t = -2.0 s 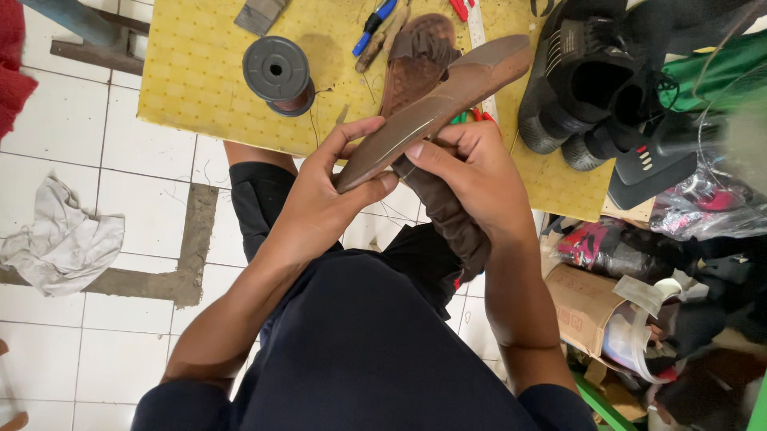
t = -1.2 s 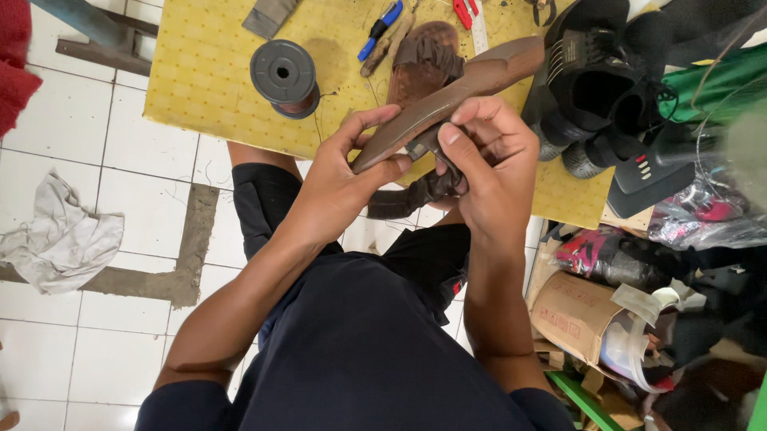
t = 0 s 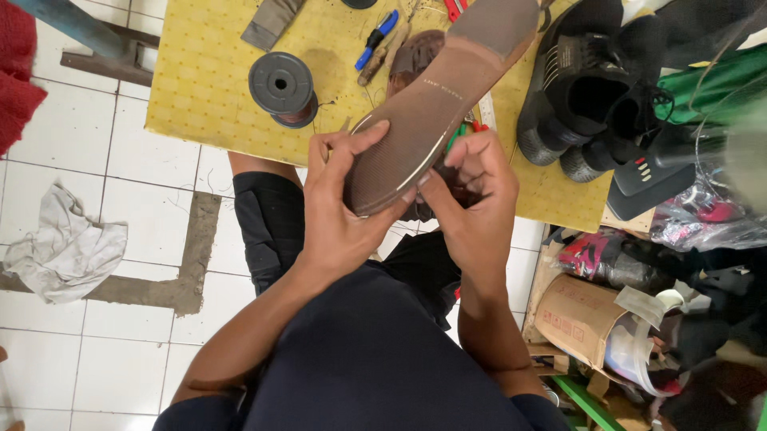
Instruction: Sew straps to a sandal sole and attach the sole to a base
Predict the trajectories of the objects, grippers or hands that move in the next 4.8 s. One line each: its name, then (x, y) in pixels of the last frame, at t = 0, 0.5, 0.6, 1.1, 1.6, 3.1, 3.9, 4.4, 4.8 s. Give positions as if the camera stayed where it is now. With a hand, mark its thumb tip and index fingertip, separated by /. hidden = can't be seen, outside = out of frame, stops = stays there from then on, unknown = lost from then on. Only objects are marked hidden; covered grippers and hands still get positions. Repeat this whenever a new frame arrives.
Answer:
brown sandal with ruffled strap: (441, 101) (454, 153) (456, 151) (455, 165) (461, 173) (457, 155) (451, 150) (449, 143) (452, 140)
left hand: (419, 189)/(384, 120) (409, 242)/(388, 172) (409, 242)/(387, 174) (403, 250)/(384, 181) (412, 261)/(389, 187) (419, 237)/(396, 166) (421, 244)/(403, 180) (421, 253)/(400, 176) (422, 252)/(404, 182)
right hand: (418, 171)/(445, 169) (405, 232)/(429, 188) (404, 232)/(424, 191) (398, 244)/(419, 221) (410, 240)/(416, 250) (424, 225)/(433, 235) (427, 219)/(433, 235) (430, 213)/(435, 232) (438, 211)/(446, 239)

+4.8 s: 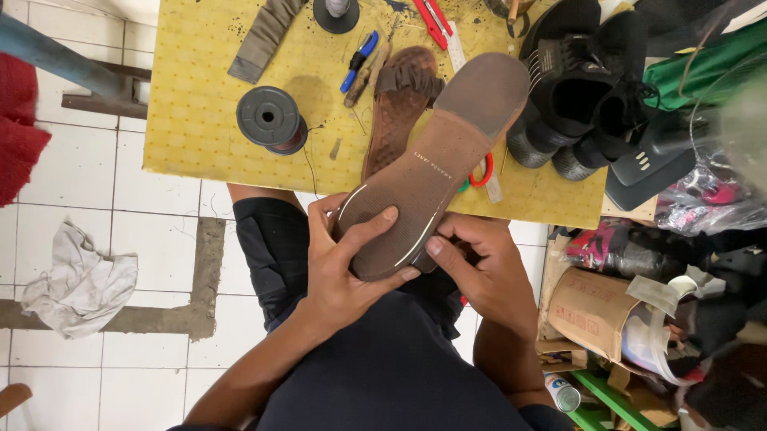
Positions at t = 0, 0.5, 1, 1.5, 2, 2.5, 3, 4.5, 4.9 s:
brown sandal with ruffled strap: (434, 165) (394, 219) (319, 204) (348, 312) (299, 314) (306, 225) (292, 240) (345, 212) (350, 280)
left hand: (416, 275)/(391, 209) (398, 292)/(408, 246) (395, 277)/(386, 246) (374, 275)/(412, 276) (373, 291)/(388, 276) (387, 285)/(381, 252) (390, 299)/(378, 261) (391, 288)/(391, 248) (396, 283)/(407, 266)
right hand: (427, 236)/(437, 261) (429, 259)/(436, 273) (476, 227)/(469, 213) (449, 235)/(438, 220) (472, 232)/(436, 235) (441, 294)/(439, 276) (436, 292)/(423, 279) (430, 273)/(405, 231) (432, 226)/(404, 200)

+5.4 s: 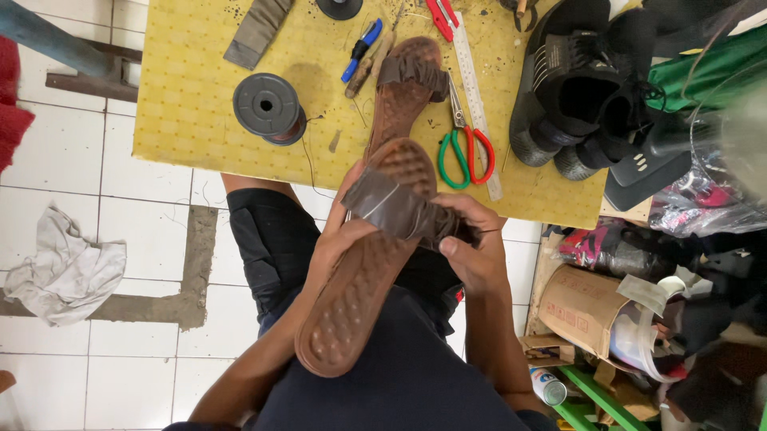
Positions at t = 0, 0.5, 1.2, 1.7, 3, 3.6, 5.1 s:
brown sandal with ruffled strap: (367, 257) (381, 257) (390, 269) (364, 250) (378, 216) (376, 230) (368, 232)
wooden-handled stitching awl: hidden hidden hidden (522, 242) (449, 236) (447, 243) (458, 233)
left hand: (366, 223)/(356, 169) (385, 260)/(391, 192) (408, 280)/(409, 204) (358, 246)/(359, 174) (376, 211)/(354, 155) (391, 230)/(363, 173) (385, 233)/(332, 177)
right hand: (441, 242)/(435, 201) (435, 252)/(429, 216) (444, 252)/(445, 250) (545, 231)/(513, 222) (457, 188)/(424, 206) (402, 254)/(408, 235) (414, 237)/(409, 227)

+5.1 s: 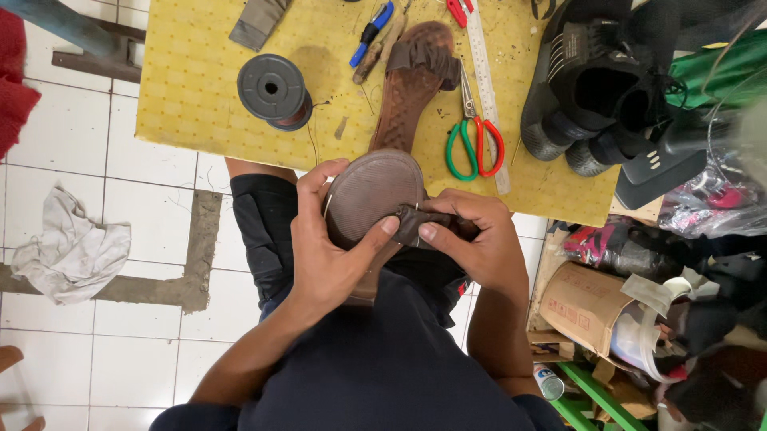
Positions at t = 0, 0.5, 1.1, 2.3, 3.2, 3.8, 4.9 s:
brown sandal with ruffled strap: (373, 221) (376, 231) (376, 233) (380, 240) (356, 234) (356, 241) (353, 232)
wooden-handled stitching awl: (465, 226) (454, 222) (445, 209) (441, 219) (456, 223) (466, 225) (475, 214)
left hand: (389, 223)/(336, 164) (386, 211)/(363, 159) (367, 173)/(388, 158) (354, 223)/(378, 197) (321, 169)/(374, 155) (333, 194)/(353, 175) (296, 185)/(336, 160)
right hand: (419, 228)/(414, 218) (414, 225)/(412, 223) (410, 201)/(408, 202) (392, 217)/(405, 210) (460, 186)/(446, 164) (428, 224)/(434, 210) (449, 193)/(444, 197)

